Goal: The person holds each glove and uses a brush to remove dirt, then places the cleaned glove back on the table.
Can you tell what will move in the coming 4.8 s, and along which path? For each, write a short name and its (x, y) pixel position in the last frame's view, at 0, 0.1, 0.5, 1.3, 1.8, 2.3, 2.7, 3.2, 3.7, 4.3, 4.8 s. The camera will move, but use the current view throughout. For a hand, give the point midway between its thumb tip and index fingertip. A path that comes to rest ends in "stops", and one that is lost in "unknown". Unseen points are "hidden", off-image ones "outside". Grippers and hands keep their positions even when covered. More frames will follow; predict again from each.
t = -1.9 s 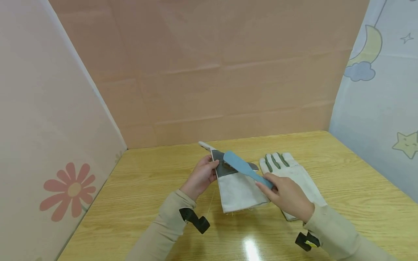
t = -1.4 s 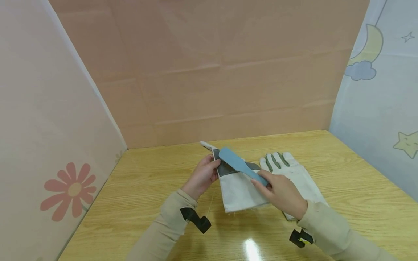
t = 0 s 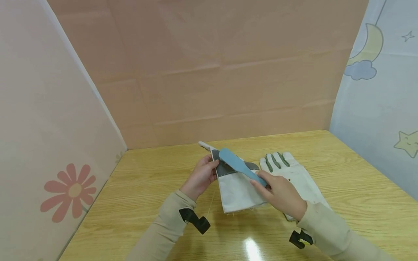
right hand: (259, 188) (260, 189) (262, 190) (264, 186) (261, 189) (268, 193) (263, 187) (258, 189) (265, 193) (264, 186) (263, 192)

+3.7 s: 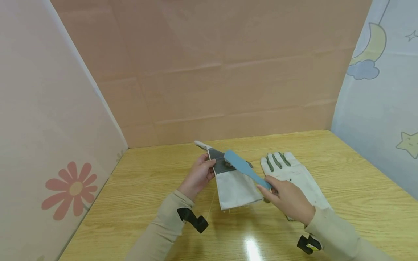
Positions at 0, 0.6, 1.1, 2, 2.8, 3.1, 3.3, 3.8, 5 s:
light blue brush: (248, 170) (246, 162) (244, 168) (239, 162) (248, 171) (245, 161) (239, 162) (244, 168) (241, 166)
right hand: (266, 193) (265, 186) (264, 191) (257, 185) (267, 193) (263, 184) (257, 184) (263, 190) (260, 189)

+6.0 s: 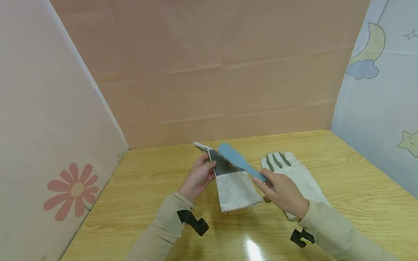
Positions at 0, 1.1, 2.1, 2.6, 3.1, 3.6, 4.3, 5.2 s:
light blue brush: (242, 163) (251, 164) (249, 170) (243, 161) (242, 167) (248, 172) (240, 165) (247, 165)
right hand: (261, 186) (269, 187) (268, 191) (262, 184) (261, 189) (268, 194) (258, 188) (265, 189)

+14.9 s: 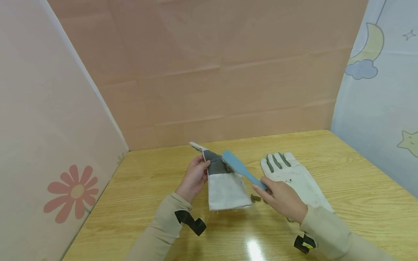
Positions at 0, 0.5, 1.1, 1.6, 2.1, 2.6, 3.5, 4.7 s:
light blue brush: (244, 170) (242, 166) (244, 172) (246, 172) (245, 175) (247, 180) (242, 177) (237, 173)
right hand: (263, 193) (259, 190) (262, 196) (264, 196) (262, 199) (264, 202) (259, 200) (255, 197)

